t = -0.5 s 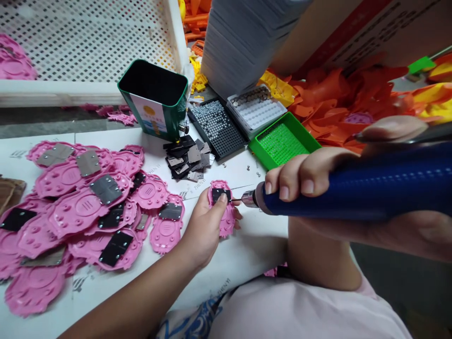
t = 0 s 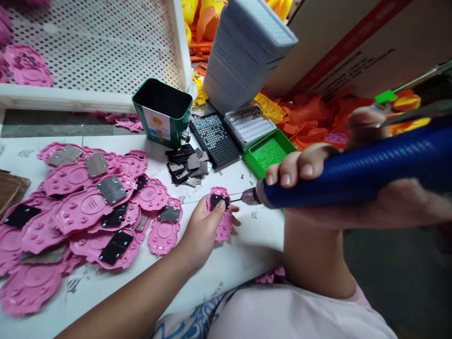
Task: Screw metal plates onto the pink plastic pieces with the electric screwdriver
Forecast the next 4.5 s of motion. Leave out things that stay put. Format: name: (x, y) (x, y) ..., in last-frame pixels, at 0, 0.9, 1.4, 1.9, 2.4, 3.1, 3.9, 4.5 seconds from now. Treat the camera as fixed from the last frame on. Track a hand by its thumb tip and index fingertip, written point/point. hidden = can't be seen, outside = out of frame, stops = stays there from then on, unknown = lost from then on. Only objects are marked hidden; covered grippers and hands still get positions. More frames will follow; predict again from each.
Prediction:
blue electric screwdriver: (360, 172) (320, 51) (341, 47) (329, 181) (311, 183) (304, 199) (402, 148) (375, 145)
pink plastic piece with black plate: (220, 213) (219, 213) (220, 214) (222, 213) (224, 213) (223, 213) (246, 233) (67, 187)
left hand: (228, 200)/(226, 202) (230, 204)/(225, 200) (235, 205)/(226, 201) (235, 206)/(229, 202) (233, 205)/(230, 203) (229, 211)/(228, 205) (258, 240)/(249, 237) (72, 187)/(81, 172)
right hand: (409, 183)/(372, 118) (265, 78)/(269, 74) (290, 72)/(279, 71) (407, 187)/(368, 145) (374, 184)/(345, 138) (348, 238)/(286, 197) (347, 162)/(337, 138) (333, 163)/(307, 131)

